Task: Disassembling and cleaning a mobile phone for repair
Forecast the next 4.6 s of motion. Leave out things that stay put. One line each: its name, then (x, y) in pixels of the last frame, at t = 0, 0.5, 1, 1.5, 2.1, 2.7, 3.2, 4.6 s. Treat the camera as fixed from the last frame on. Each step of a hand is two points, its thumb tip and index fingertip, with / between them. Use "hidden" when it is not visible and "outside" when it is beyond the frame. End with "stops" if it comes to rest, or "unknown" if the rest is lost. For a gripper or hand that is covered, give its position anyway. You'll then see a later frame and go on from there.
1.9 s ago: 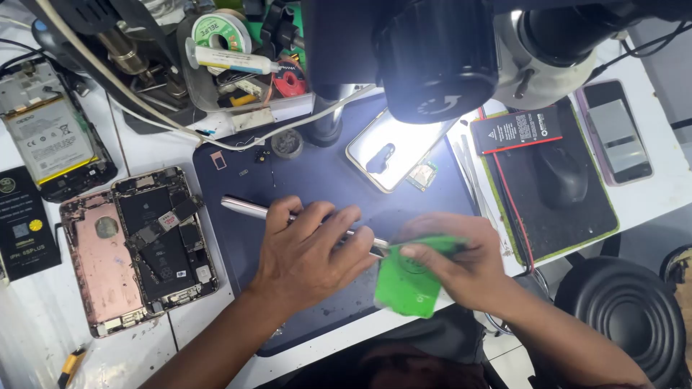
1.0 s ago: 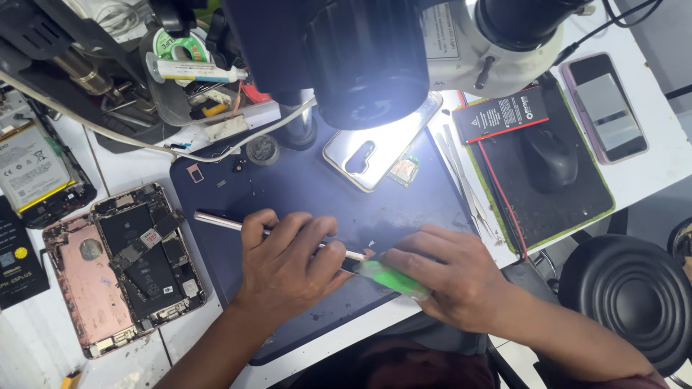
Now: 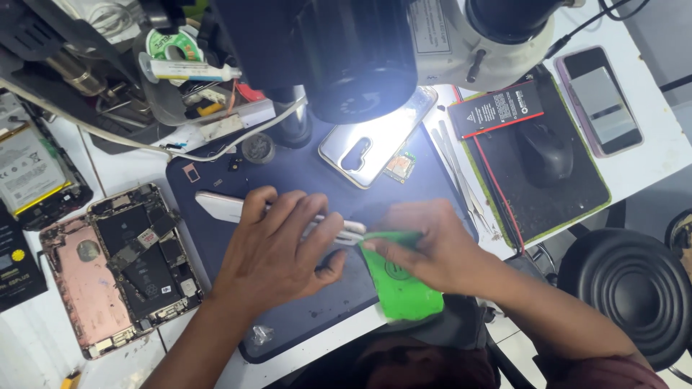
white smartphone: (281, 219) (264, 214) (260, 220) (261, 222) (255, 223) (252, 225) (253, 226) (247, 247)
green plastic sheet: (403, 276) (378, 247) (374, 242) (372, 249) (371, 260) (366, 261) (362, 258) (411, 233)
left hand: (344, 242)/(331, 221) (335, 250)/(317, 184) (341, 259)/(309, 186) (332, 254)/(310, 188) (334, 246)/(301, 184) (331, 246)/(297, 187) (334, 246)/(298, 187) (289, 248)/(282, 204)
right hand: (366, 243)/(369, 246) (346, 220)/(337, 205) (341, 213)/(337, 210) (334, 222)/(330, 210) (334, 245)/(327, 228) (332, 244)/(325, 230) (329, 237)/(328, 226) (373, 206)/(386, 203)

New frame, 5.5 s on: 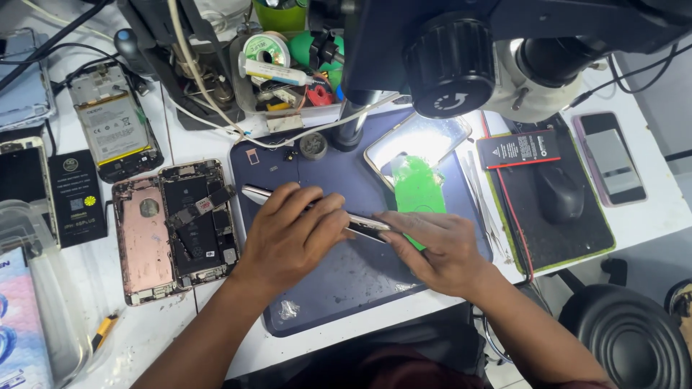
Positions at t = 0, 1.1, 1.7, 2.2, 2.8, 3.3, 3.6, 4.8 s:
white smartphone: (316, 213) (316, 212) (317, 207) (317, 208) (318, 209) (317, 204) (314, 212) (325, 193)
green plastic sheet: (418, 201) (430, 197) (426, 196) (424, 197) (427, 199) (444, 215) stops
left hand: (358, 228)/(340, 219) (352, 218)/(340, 225) (353, 214)/(336, 221) (347, 209)/(336, 227) (348, 210)/(337, 227) (367, 217)/(338, 216) (350, 215)/(332, 226) (311, 201)/(270, 136)
right hand: (387, 234)/(378, 219) (385, 229)/(375, 219) (386, 225)/(377, 217) (387, 226)/(378, 218) (385, 226)/(377, 217) (398, 232)/(419, 183) (373, 229)/(355, 206) (390, 227)/(384, 215)

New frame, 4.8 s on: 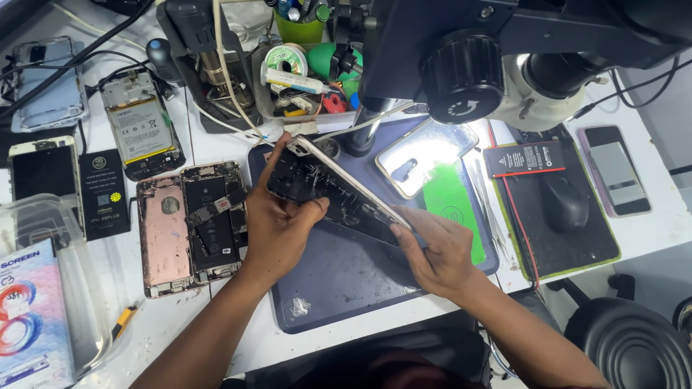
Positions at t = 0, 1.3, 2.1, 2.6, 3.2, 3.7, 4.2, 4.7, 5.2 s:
white smartphone: (337, 194) (347, 172) (378, 212) (386, 223) (333, 199) (312, 202) (299, 205) (302, 196) (298, 199)
left hand: (324, 201)/(287, 139) (336, 196)/(323, 159) (330, 192)/(331, 202) (366, 254)/(366, 204) (313, 217)/(283, 122) (331, 237)/(294, 162) (303, 232)/(299, 161) (294, 231)/(290, 155) (308, 219)/(284, 149)
right hand: (398, 228)/(393, 217) (409, 208)/(384, 204) (445, 198)/(430, 213) (427, 182)/(432, 215) (383, 221)/(379, 238) (336, 251)/(314, 218) (336, 215)/(328, 184) (355, 200)/(344, 173) (337, 235)/(339, 164)

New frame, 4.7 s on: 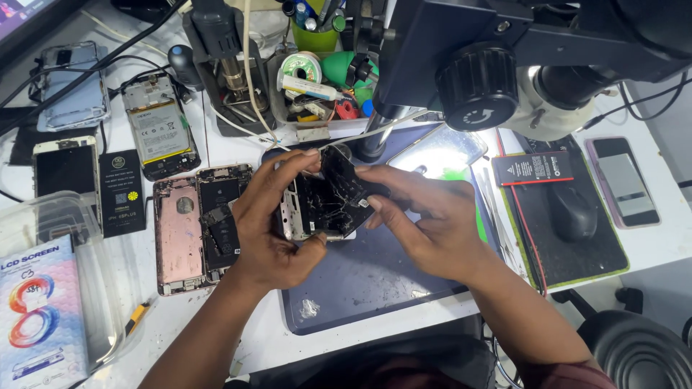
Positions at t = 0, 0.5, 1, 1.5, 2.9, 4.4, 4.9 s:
white smartphone: (322, 197) (319, 199) (308, 189) (315, 193) (328, 205) (354, 247) (354, 251)
green plastic sheet: (465, 205) (465, 205) (465, 205) (463, 215) (407, 264) (406, 277) (397, 278)
left hand: (312, 230)/(312, 157) (328, 218)/(307, 151) (318, 213)/(269, 127) (333, 210)/(282, 136) (360, 223)/(303, 173) (327, 180)/(350, 174) (325, 178)/(350, 185)
right hand: (373, 201)/(363, 175) (355, 234)/(359, 166) (344, 262)/(339, 209) (452, 238)/(463, 236) (373, 248)/(388, 270) (381, 234)/(391, 232) (369, 226)/(377, 228)

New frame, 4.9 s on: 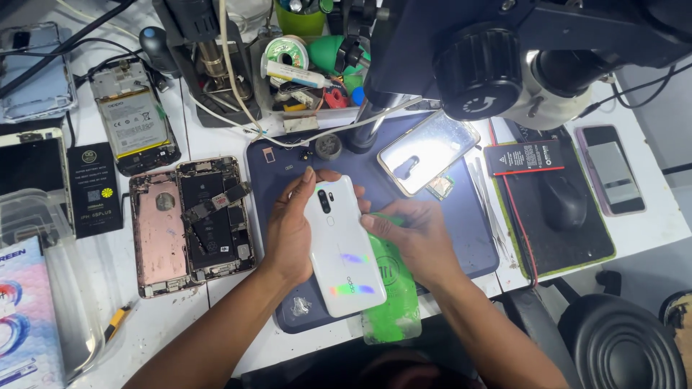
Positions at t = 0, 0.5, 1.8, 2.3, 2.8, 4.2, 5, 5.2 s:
green plastic sheet: (389, 277) (383, 283) (389, 280) (390, 287) (388, 278) (392, 284) (405, 284) (405, 286)
left hand: (312, 171)/(337, 177) (310, 178)/(334, 180) (304, 182)/(329, 183) (314, 184)/(336, 186) (311, 183)/(336, 184) (316, 185)/(339, 188) (329, 185)/(349, 188) (328, 184)/(349, 187)

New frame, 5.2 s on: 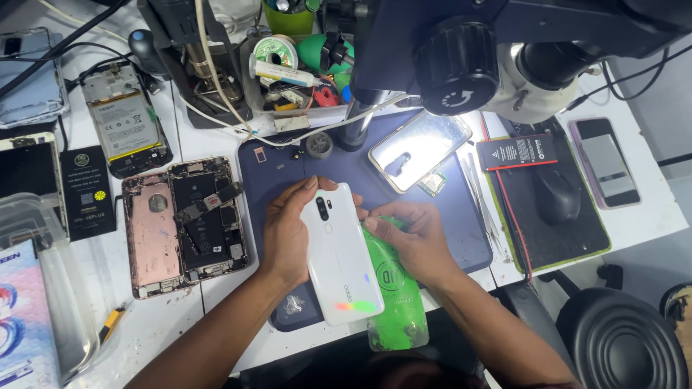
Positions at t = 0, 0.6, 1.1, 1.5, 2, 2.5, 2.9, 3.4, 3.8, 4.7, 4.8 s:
green plastic sheet: (395, 283) (392, 281) (397, 278) (391, 278) (398, 284) (399, 283) (406, 278) (411, 279) (407, 279) (409, 284) (406, 285)
left hand: (318, 183)/(339, 186) (318, 184)/(338, 189) (316, 184)/(335, 187) (314, 184)/(333, 188) (336, 186)/(353, 194) (336, 184)/(353, 192) (323, 182)/(339, 187) stops
right hand: (362, 221)/(365, 222) (366, 223)/(369, 223) (360, 220)/(363, 216) (358, 229)/(365, 232) (347, 246)/(356, 250) (347, 253)/(359, 252) (356, 237)/(359, 242) (360, 229)/(360, 236) stops

